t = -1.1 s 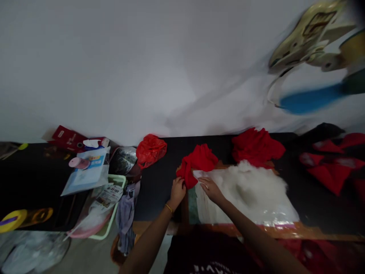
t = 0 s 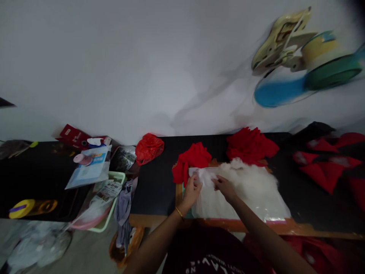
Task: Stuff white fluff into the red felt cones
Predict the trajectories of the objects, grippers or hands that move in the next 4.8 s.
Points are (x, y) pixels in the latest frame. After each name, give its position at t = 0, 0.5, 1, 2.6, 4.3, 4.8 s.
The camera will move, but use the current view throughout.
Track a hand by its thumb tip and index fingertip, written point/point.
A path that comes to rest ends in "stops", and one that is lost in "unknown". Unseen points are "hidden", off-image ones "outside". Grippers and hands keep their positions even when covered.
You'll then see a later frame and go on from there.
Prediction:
red felt cone: hidden hidden hidden (202, 191) (213, 200) (208, 192)
small tuft of white fluff: (206, 178) (210, 181) (223, 183) (206, 195) hidden hidden
left hand: (200, 184)/(197, 176) (198, 181)/(197, 183) (218, 186)/(212, 174) unknown
right hand: (212, 179)/(211, 182) (225, 182)/(225, 184) (232, 180)/(236, 178) (208, 197)/(205, 193) (209, 199)/(201, 195) (204, 192)/(202, 183)

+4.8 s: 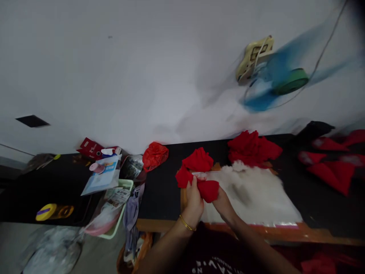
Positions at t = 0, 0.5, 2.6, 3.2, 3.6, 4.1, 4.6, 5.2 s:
red felt cone: (208, 190) (213, 182) (202, 190) (203, 189) (204, 196) (205, 192) (209, 202) (211, 202)
left hand: (196, 175)/(197, 176) (209, 182)/(201, 170) (197, 177)/(196, 177) (198, 175)/(196, 174) (205, 180)/(200, 180) (200, 173)/(197, 174) (209, 186)/(205, 185) (210, 184)/(205, 183)
right hand: (204, 190)/(203, 183) (214, 183)/(210, 182) (199, 201)/(191, 192) (201, 197)/(194, 182) (197, 200)/(189, 185) (201, 202)/(195, 191) unknown

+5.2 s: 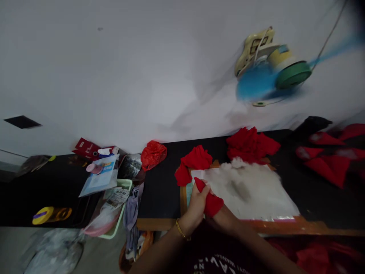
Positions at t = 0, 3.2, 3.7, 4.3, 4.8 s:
red felt cone: (211, 201) (193, 190) stops
right hand: (204, 212)/(197, 192) (228, 182)/(223, 178) (224, 183)/(219, 178) (222, 181)/(219, 178) (224, 176)/(222, 178)

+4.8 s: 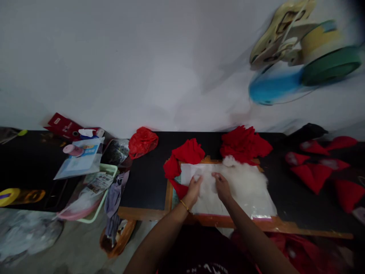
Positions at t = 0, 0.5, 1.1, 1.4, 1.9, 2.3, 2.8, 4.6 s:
wad of white fluff: (206, 180) (206, 183) (205, 182) (206, 181) (206, 183) (206, 184) (204, 181) (201, 172)
left hand: (203, 176)/(201, 175) (204, 177)/(201, 177) (203, 178)/(200, 178) (204, 178)/(201, 179) (204, 179)/(202, 181) (204, 177)/(201, 177) (210, 183)/(208, 181) (205, 177)/(203, 176)
right hand: (214, 174)/(211, 175) (218, 174)/(215, 176) (215, 176)/(215, 178) (215, 175)/(213, 174) (214, 176)/(212, 176) (212, 178)/(212, 177) (210, 177)/(210, 180) (211, 171)/(207, 169)

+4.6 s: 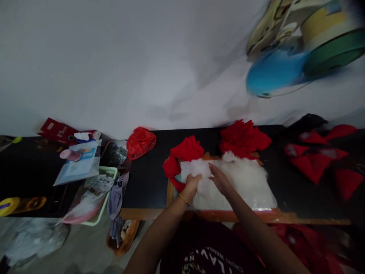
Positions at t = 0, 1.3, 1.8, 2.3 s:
wad of white fluff: (200, 170) (204, 188) (206, 181) (207, 179)
right hand: (211, 168)/(207, 167) (215, 176)/(213, 177) (207, 175)/(208, 178) (208, 183)/(206, 179)

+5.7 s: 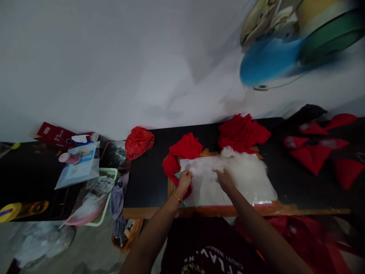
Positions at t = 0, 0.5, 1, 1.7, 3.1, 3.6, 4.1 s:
red felt cone: (182, 188) (182, 188) (182, 188) (182, 188) (187, 188) (194, 186) (200, 178)
wad of white fluff: (202, 172) (203, 171) (201, 168) (204, 174) (208, 193) (197, 192) hidden
left hand: (194, 172)/(192, 177) (195, 174)/(196, 178) (192, 174)/(193, 170) (200, 177)/(202, 173) (182, 187)/(184, 182) (190, 182)/(193, 185) (197, 179)/(201, 177)

